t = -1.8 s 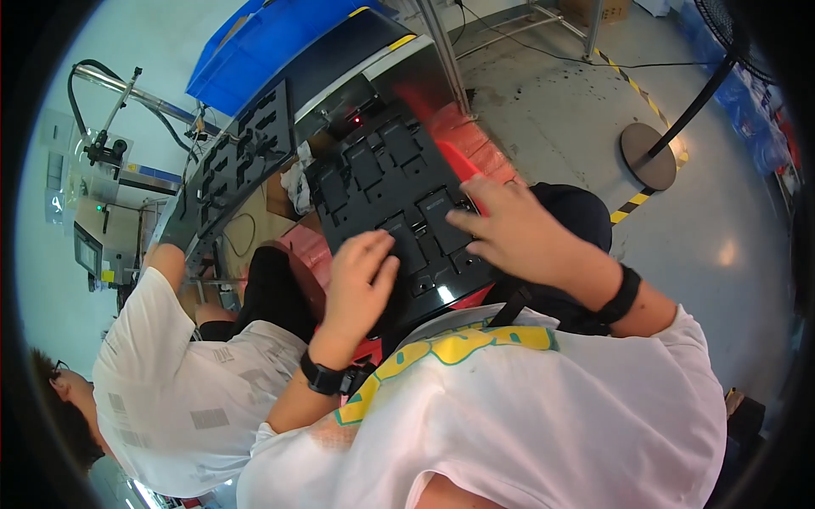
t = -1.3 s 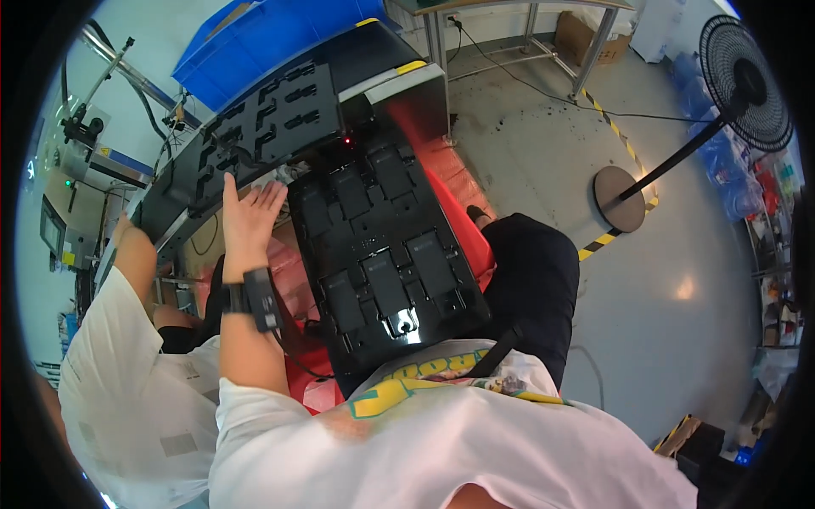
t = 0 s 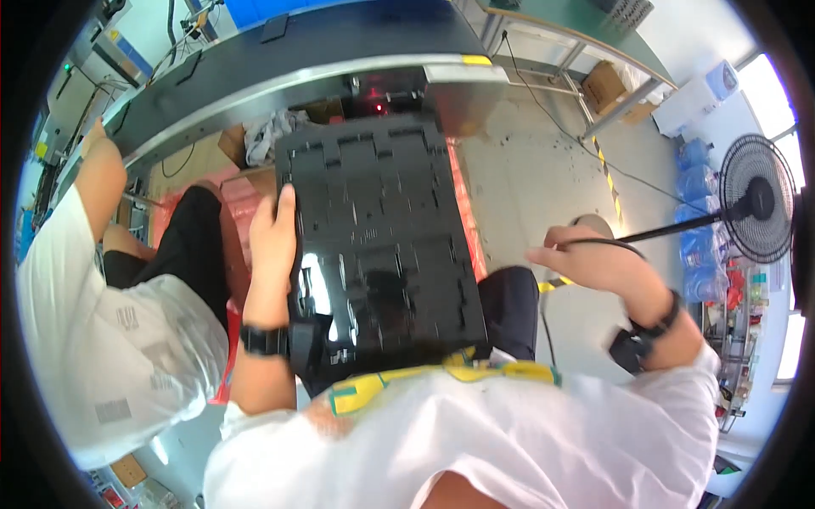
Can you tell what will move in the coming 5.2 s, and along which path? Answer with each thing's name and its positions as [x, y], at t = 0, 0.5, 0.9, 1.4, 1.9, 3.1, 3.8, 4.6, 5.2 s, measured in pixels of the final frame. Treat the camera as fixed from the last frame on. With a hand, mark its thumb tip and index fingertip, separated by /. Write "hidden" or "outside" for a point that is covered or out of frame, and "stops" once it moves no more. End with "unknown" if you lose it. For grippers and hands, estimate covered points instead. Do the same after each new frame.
black plastic tray: [379, 248] [383, 234] [385, 225] stops
flat black battery: [275, 28] [275, 28] [386, 14] [386, 61] hidden [379, 157] stops
flat black battery: [189, 69] [189, 69] [189, 69] [189, 69] [189, 69] [426, 160] stops
flat black battery: [120, 120] [120, 120] [120, 120] [120, 120] [120, 120] [350, 40] [330, 158] stops
flat black battery: hidden hidden hidden [145, 79] [145, 79] [145, 79] [145, 79] [398, 10] [429, 198]
flat black battery: hidden hidden hidden hidden hidden [191, 52] [191, 52] [191, 52] [258, 124]
left hand: [288, 188]/[289, 200] [296, 170]/[294, 173] [315, 200]/[292, 187] [316, 204]/[296, 215] [383, 200]/[384, 161] [368, 63]/[347, 27] [339, 206]/[338, 163] [378, 202]/[384, 178] [354, 38]/[344, 12]
right hand: [534, 257]/[551, 258] [523, 14]/[504, 51] [382, 11]/[403, 12] [391, 63]/[411, 90] [400, 27]/[424, 42] [432, 174]/[458, 194] [451, 200]/[446, 183] [388, 20]/[406, 11] [447, 201]/[464, 229]

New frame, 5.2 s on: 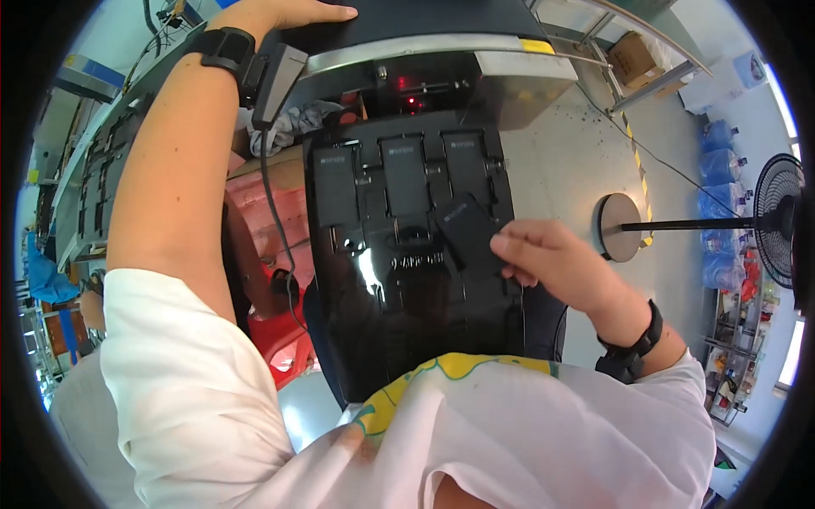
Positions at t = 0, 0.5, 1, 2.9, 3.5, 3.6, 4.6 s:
black plastic tray: [108, 172] [108, 172] [108, 172] [272, 108] [499, 299] [525, 278] [411, 264]
flat black battery: [469, 233] [420, 309] [415, 292] [422, 308] hidden hidden hidden
flat black battery: [230, 195] [347, 269] [366, 332] [365, 336] hidden hidden hidden
flat black battery: [73, 175] [73, 175] [73, 175] [464, 269] hidden hidden hidden
left hand: [348, 15]/outside [374, 296]/[344, 202] [382, 349]/[369, 314] [167, 179]/[191, 157] [351, 344]/[336, 284] [366, 359]/[340, 296] [336, 289]/[304, 245]
right hand: [492, 239]/[509, 267] [437, 348]/[461, 340] [429, 337]/[419, 319] [484, 340]/[490, 311] [615, 253]/[585, 239] [625, 249]/[599, 235] [485, 224]/[491, 236]

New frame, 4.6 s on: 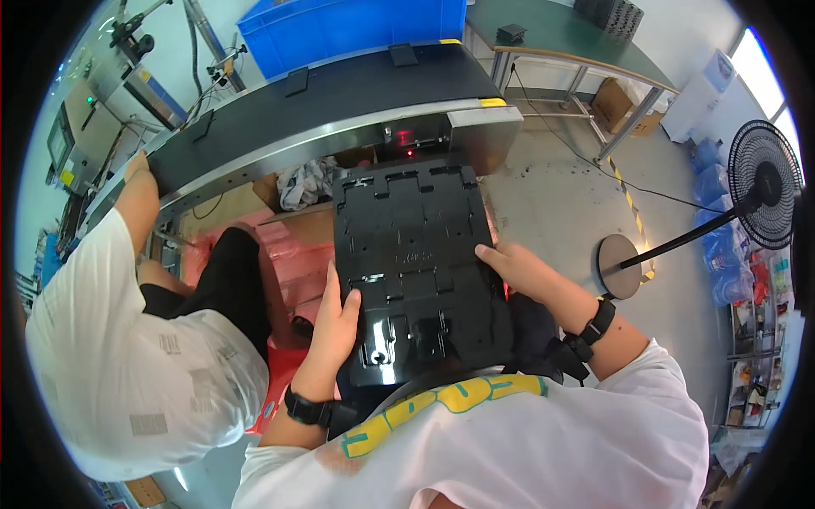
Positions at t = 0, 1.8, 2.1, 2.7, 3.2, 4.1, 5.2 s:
flat black battery: [402, 56] [406, 192] [410, 201] stops
flat black battery: [297, 83] [364, 199] [365, 206] stops
flat black battery: [201, 127] [201, 127] [201, 127] [418, 53] [455, 192] stops
flat black battery: hidden [233, 110] [233, 110] [312, 70] [329, 87] [375, 311] [372, 300]
flat black battery: hidden [166, 144] [166, 144] [166, 144] [166, 144] [166, 144] [412, 267]
flat black battery: hidden hidden hidden hidden hidden [214, 134] [298, 82]
left hand: [357, 292]/[334, 257] [374, 240]/[370, 197] [375, 240]/[371, 201] [327, 68]/[319, 42] [351, 93]/[326, 74] [394, 341]/[379, 291] [301, 93]/[295, 68]
right hand: [478, 244]/[487, 260] [410, 228]/[413, 227] [401, 71]/[426, 80] [442, 70]/[464, 87] [457, 226]/[486, 234] [479, 270]/[467, 237] [440, 69]/[454, 84]

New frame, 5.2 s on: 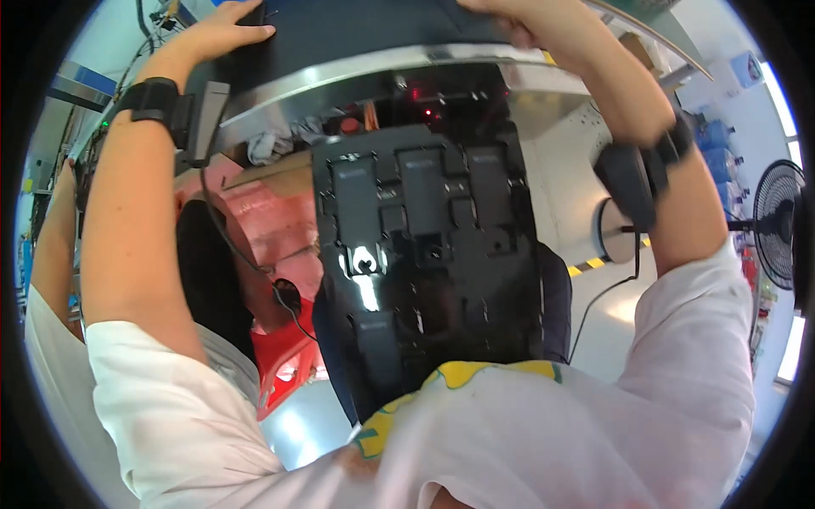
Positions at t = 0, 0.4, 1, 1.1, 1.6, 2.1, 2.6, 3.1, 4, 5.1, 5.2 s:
black plastic tray: [210, 183] [210, 183] [210, 183] [210, 183] [210, 183] [382, 54] [423, 283] [431, 275] stops
flat black battery: [439, 315] [499, 315] [493, 308] [486, 297] [489, 306] [489, 306] hidden hidden hidden hidden hidden
flat black battery: [252, 18] [299, 95] [439, 332] [441, 327] [440, 326] [440, 326] hidden hidden hidden hidden hidden
flat black battery: hidden hidden hidden hidden hidden hidden [206, 39] [206, 39] outside [418, 184] [427, 196]
flat black battery: hidden hidden hidden hidden hidden hidden [93, 146] [93, 146] [243, 16] [350, 204] [358, 204]
left hand: [256, 31]/outside [334, 111]/[290, 58] [444, 345]/[434, 313] [447, 337]/[439, 309] [428, 346]/[433, 311] [380, 304]/[366, 274] [320, 265]/[305, 237] [333, 251]/[331, 225] [249, 12]/outside [370, 234]/[351, 186] [375, 232]/[361, 184]
right hand: [474, 1]/[491, 24] [521, 328]/[538, 340] [508, 357]/[510, 333] [501, 353]/[496, 328] [514, 346]/[509, 328] [453, 150]/[435, 119] [448, 327]/[447, 276] [457, 305]/[460, 250] outside [425, 224]/[420, 199] [433, 220]/[434, 205]

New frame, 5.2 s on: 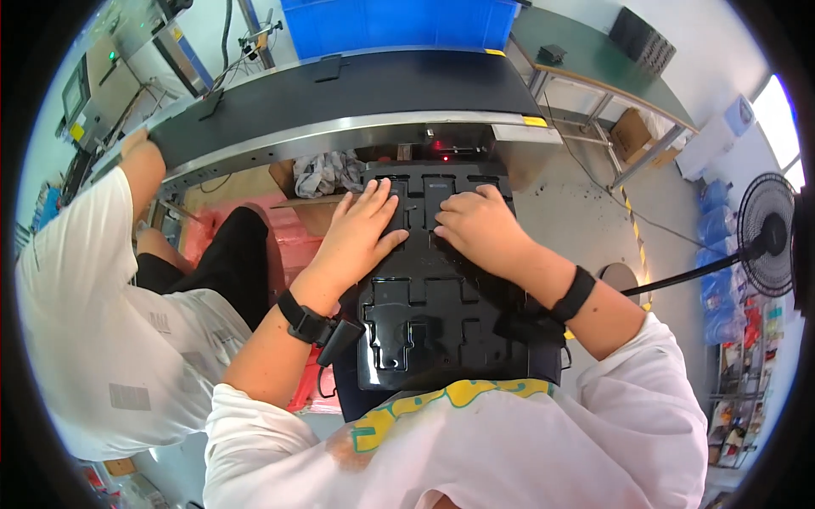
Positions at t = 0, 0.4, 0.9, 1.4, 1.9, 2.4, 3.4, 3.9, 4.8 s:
flat black battery: [329, 69] [329, 69] [419, 54] [493, 195] [494, 209] [487, 203] stops
flat black battery: [210, 103] [210, 103] [210, 103] [329, 72] [394, 227] [394, 314] [392, 307] stops
flat black battery: hidden hidden [318, 86] [318, 86] [318, 86] [318, 86] [318, 86] [456, 51] [498, 316]
flat black battery: hidden hidden hidden hidden hidden [189, 139] [189, 139] [189, 139] [332, 85]
left hand: [399, 235]/[394, 197] [393, 237]/[398, 209] [342, 84]/[340, 73] [330, 82]/[325, 60] [391, 269]/[386, 190] [396, 340]/[397, 312] [395, 359]/[400, 319] [374, 266]/[382, 233] [343, 96]/[325, 66]
right hand: [443, 226]/[445, 216] [401, 49]/[423, 53] [419, 54]/[437, 65] [500, 209]/[514, 235] [499, 236]/[498, 213] [487, 239]/[486, 212] [463, 9]/[463, 26] [449, 61]/[465, 62] [512, 330]/[523, 353]

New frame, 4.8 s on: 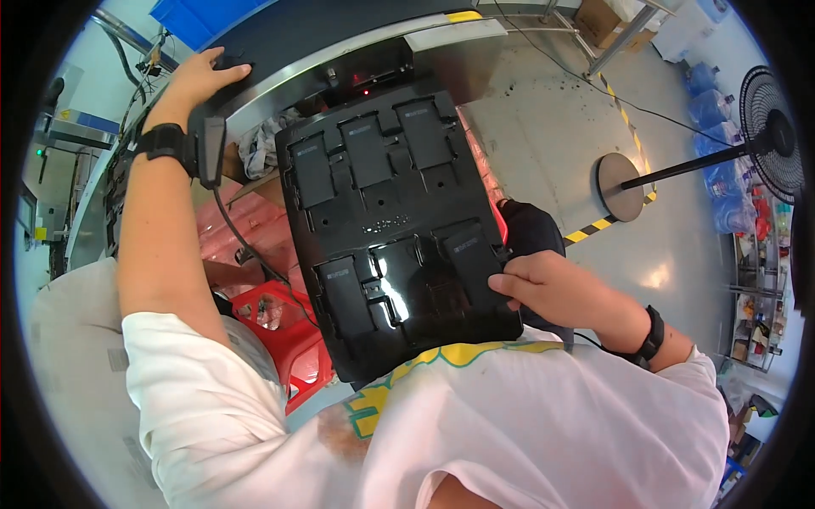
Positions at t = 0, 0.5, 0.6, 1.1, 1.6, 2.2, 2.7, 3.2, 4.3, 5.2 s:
black plastic tray: [121, 178] [121, 178] [121, 178] [121, 178] [121, 178] [339, 19] [399, 229] [396, 223] [398, 215] [390, 217]
flat black battery: [475, 265] [463, 257] [457, 257] [457, 248] [457, 248] hidden hidden hidden hidden hidden
flat black battery: [230, 64] [397, 304] [395, 304] [398, 271] [396, 259] hidden hidden hidden hidden hidden
left hand: [242, 71]/[218, 48] [399, 333]/[396, 261] [402, 334]/[393, 276] [416, 303]/[411, 275] [426, 304]/[426, 279] [432, 296]/[422, 260] [364, 237]/[312, 219] [312, 222]/[290, 196] [328, 224]/[302, 212] [321, 311]/[345, 299]
right hand: [494, 281]/[514, 301] [491, 295]/[498, 273] [483, 301]/[469, 278] [481, 288]/[468, 274] [485, 284]/[471, 272] [436, 47]/[417, 19] [424, 317]/[388, 288] [465, 242]/[466, 191] [474, 228]/[488, 163] [549, 231]/[531, 215]

